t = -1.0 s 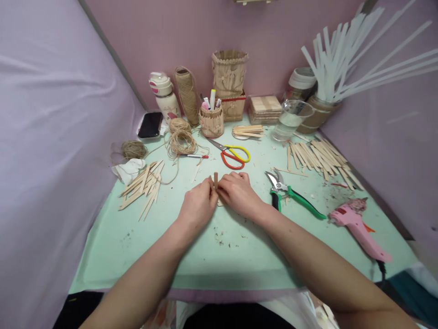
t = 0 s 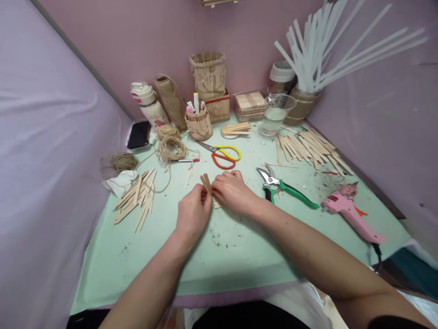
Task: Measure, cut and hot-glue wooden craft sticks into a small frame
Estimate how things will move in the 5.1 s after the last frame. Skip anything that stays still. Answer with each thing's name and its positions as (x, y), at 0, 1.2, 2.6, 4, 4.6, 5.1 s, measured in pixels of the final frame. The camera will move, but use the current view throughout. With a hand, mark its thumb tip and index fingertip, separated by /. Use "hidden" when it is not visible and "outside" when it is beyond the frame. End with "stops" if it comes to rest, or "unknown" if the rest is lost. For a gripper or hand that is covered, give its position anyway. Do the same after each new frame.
panel of joined craft sticks: (218, 203) (219, 203) (230, 198) stops
pair of wooden craft sticks: (207, 184) (210, 183) (212, 186) (213, 186) (215, 187) (217, 186)
left hand: (208, 193)/(206, 197) (210, 187)/(212, 190) (210, 191)/(213, 193) (213, 192)/(214, 194) (214, 191)/(216, 194) (215, 192)/(218, 194)
right hand: (212, 189)/(217, 196) (215, 189)/(218, 196) (240, 199)/(235, 194) stops

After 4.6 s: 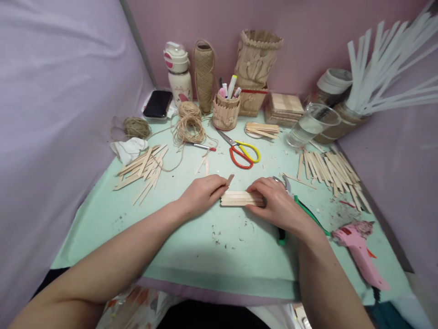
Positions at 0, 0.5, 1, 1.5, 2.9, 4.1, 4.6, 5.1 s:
panel of joined craft sticks: (241, 198) (241, 199) (240, 200) (240, 201) (240, 206) stops
right hand: (249, 203)/(249, 196) (249, 203)/(248, 196) (247, 205)/(248, 199) (248, 206)/(247, 201) (247, 206)/(242, 210) (246, 208)/(244, 214) stops

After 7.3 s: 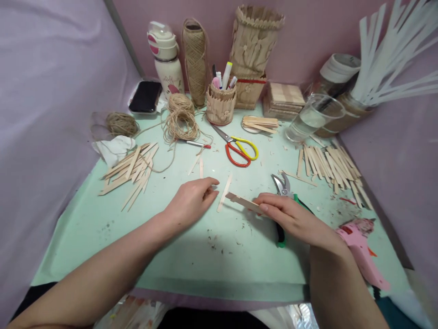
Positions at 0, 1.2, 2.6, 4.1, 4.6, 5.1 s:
panel of joined craft sticks: (246, 204) (226, 236) (226, 233) stops
pair of wooden craft sticks: (224, 194) (222, 189) (211, 181) (225, 188) stops
left hand: (215, 191)/(218, 185) (225, 210)/(229, 190) (206, 190)/(211, 177) (208, 180)/(212, 186) (207, 179)/(211, 176) (210, 183)/(211, 190)
right hand: (256, 204)/(255, 216) (235, 245)/(232, 236) (213, 199)/(211, 175) (251, 191)/(245, 190) (286, 148)/(282, 149) (239, 71)/(234, 75)

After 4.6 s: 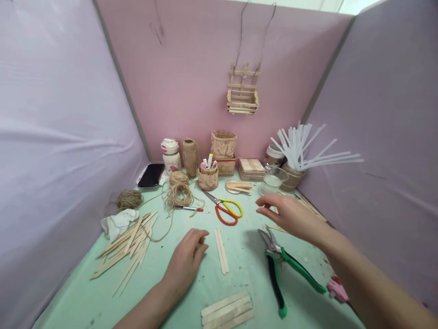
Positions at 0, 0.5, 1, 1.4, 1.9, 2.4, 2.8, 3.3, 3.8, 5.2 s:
clear plastic ruler: hidden hidden hidden hidden hidden hidden hidden hidden (276, 197) (198, 258)
pen with red cap: (190, 208) (190, 208) (190, 208) (190, 208) (190, 208) (190, 208) (190, 208) (190, 208) (190, 208) (232, 216)
left hand: (205, 243)/(208, 239) (207, 246)/(209, 254) (214, 256)/(214, 264) (212, 253)/(213, 264) (212, 255)/(214, 258) (214, 254)/(214, 256) (214, 252)/(214, 256) (214, 255)/(214, 260) (211, 248)/(213, 246) (192, 223)/(194, 239)
right hand: (258, 208)/(257, 208) (219, 160)/(217, 161) (206, 180)/(210, 183) (263, 209)/(264, 208) (309, 199)/(314, 205) (301, 203)/(299, 205) (296, 202)/(288, 198) (294, 195)/(291, 198) (277, 197)/(275, 199) (240, 209)/(241, 215)

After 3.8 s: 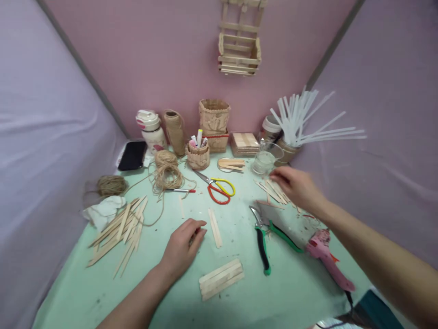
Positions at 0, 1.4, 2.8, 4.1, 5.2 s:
pair of wooden craft sticks: (215, 228) (215, 228) (215, 228) (207, 221) (204, 220)
clear plastic ruler: (268, 177) (192, 241) (200, 242) (189, 253) (185, 261)
pen with red cap: (181, 190) (224, 202) (230, 218) (214, 214) (207, 226)
left hand: (203, 230)/(206, 227) (183, 210)/(186, 223) (205, 225)/(197, 210) (202, 236)/(200, 210) (198, 238)/(197, 215)
right hand: (270, 177)/(267, 179) (233, 195)/(234, 201) (223, 228)/(223, 223) (210, 232)/(210, 208) (205, 226)/(205, 214)

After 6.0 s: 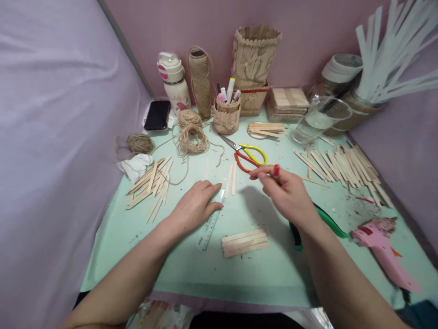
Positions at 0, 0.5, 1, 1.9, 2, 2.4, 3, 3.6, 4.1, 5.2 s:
pair of wooden craft sticks: (232, 178) (225, 184) stops
pen with red cap: (270, 172) (232, 189) (234, 190) (233, 188) stops
right hand: (259, 172)/(249, 176) (233, 187)/(227, 179) (235, 187)/(226, 179) (231, 187)/(226, 181) (231, 186)/(226, 180) (230, 185)/(226, 181) (230, 186)/(226, 181) (230, 186)/(226, 182) (233, 185)/(227, 183) (233, 185)/(229, 185)

